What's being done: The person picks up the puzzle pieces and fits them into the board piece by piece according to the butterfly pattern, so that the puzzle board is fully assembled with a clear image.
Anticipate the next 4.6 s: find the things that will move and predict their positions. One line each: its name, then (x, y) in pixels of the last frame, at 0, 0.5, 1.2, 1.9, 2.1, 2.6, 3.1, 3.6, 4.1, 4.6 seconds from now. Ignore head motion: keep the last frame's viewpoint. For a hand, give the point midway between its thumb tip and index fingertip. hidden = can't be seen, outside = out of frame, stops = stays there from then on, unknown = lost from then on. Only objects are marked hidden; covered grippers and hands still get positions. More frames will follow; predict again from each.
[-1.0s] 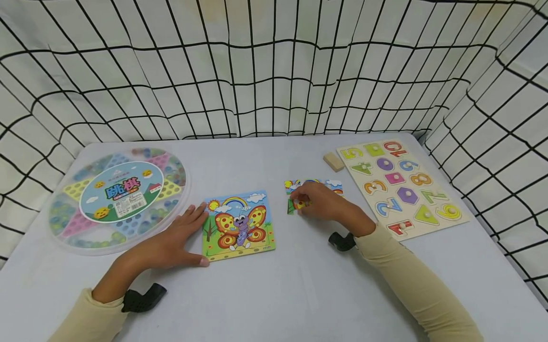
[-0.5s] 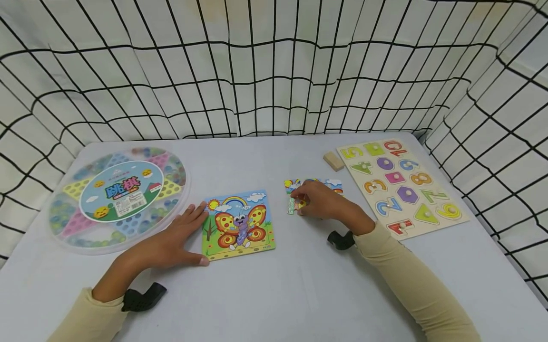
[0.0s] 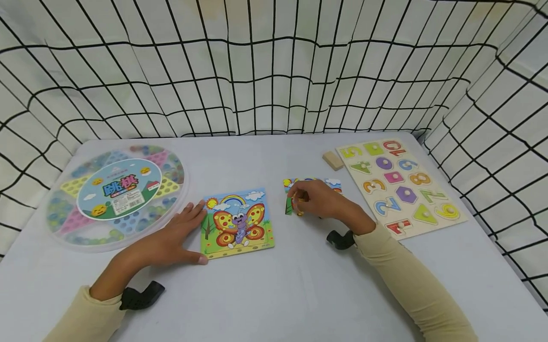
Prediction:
green tree and wing puzzle piece: (293, 206) (278, 202) (244, 210) (226, 212) (217, 218) (212, 223) stops
right hand: (283, 201) (265, 197) (232, 205) (214, 206) (208, 210) (201, 218) (202, 218) (203, 218) (204, 215) (216, 198)

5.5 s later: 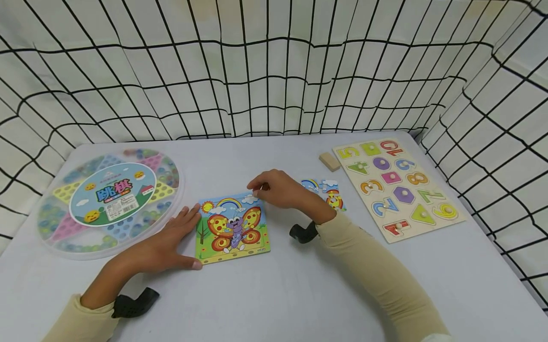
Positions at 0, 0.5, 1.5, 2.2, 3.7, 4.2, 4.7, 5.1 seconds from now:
purple butterfly face puzzle piece: (316, 209) (316, 209) (316, 209) (316, 210) (309, 214) (305, 213) (302, 209) (292, 207)
right hand: (242, 190) (261, 187) (289, 193) (302, 200) (296, 204) (295, 204) (288, 198) (278, 194)

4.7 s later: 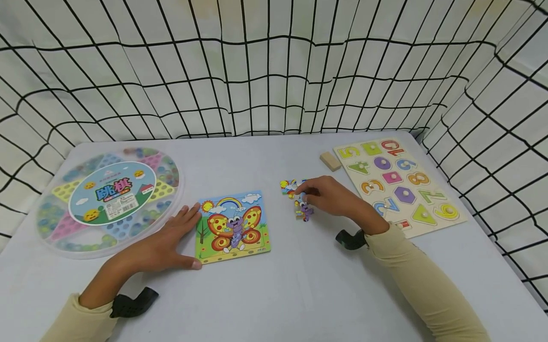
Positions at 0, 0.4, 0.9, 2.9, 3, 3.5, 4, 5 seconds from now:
purple butterfly face puzzle piece: (302, 209) (292, 207) (279, 204) (232, 225) stops
right hand: (289, 197) (279, 194) (266, 190) (222, 209) (221, 209) (218, 212) (216, 215) (217, 220)

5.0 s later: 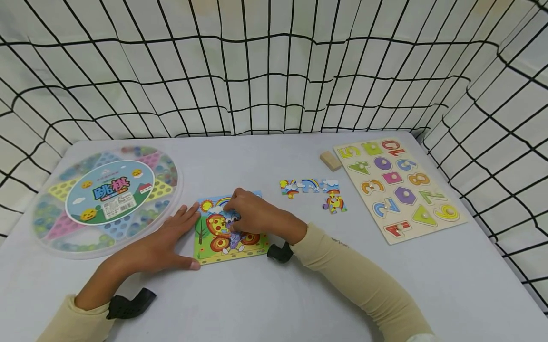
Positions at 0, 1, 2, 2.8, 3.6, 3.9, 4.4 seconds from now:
right hand: (216, 220) (226, 207) (271, 195) (297, 194) (316, 199) (325, 198) (325, 201)

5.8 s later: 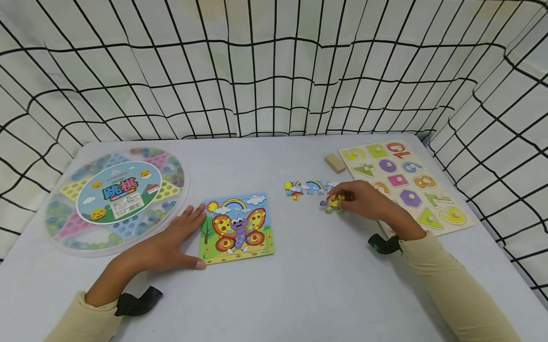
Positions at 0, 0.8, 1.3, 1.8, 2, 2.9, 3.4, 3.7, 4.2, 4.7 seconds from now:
yellow wing puzzle piece with purple tab: (332, 202) (309, 199) (290, 203) (283, 208) (281, 212) (259, 217) (256, 220) stops
right hand: (323, 200) (300, 197) (281, 200) (272, 204) (270, 207) (248, 212) (241, 217) stops

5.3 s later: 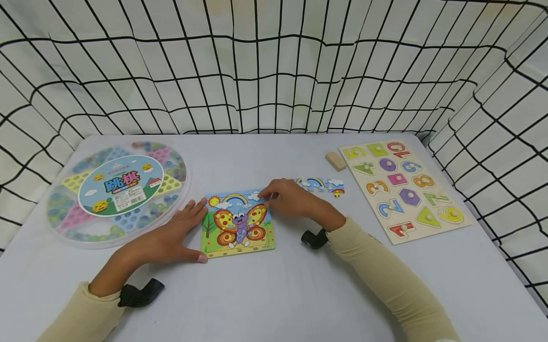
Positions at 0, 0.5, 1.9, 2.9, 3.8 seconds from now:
sun and sky puzzle piece: (294, 184) (294, 184) (296, 184) (291, 186) (265, 184)
right hand: (252, 201) (276, 182) (284, 183) (280, 179) (255, 177)

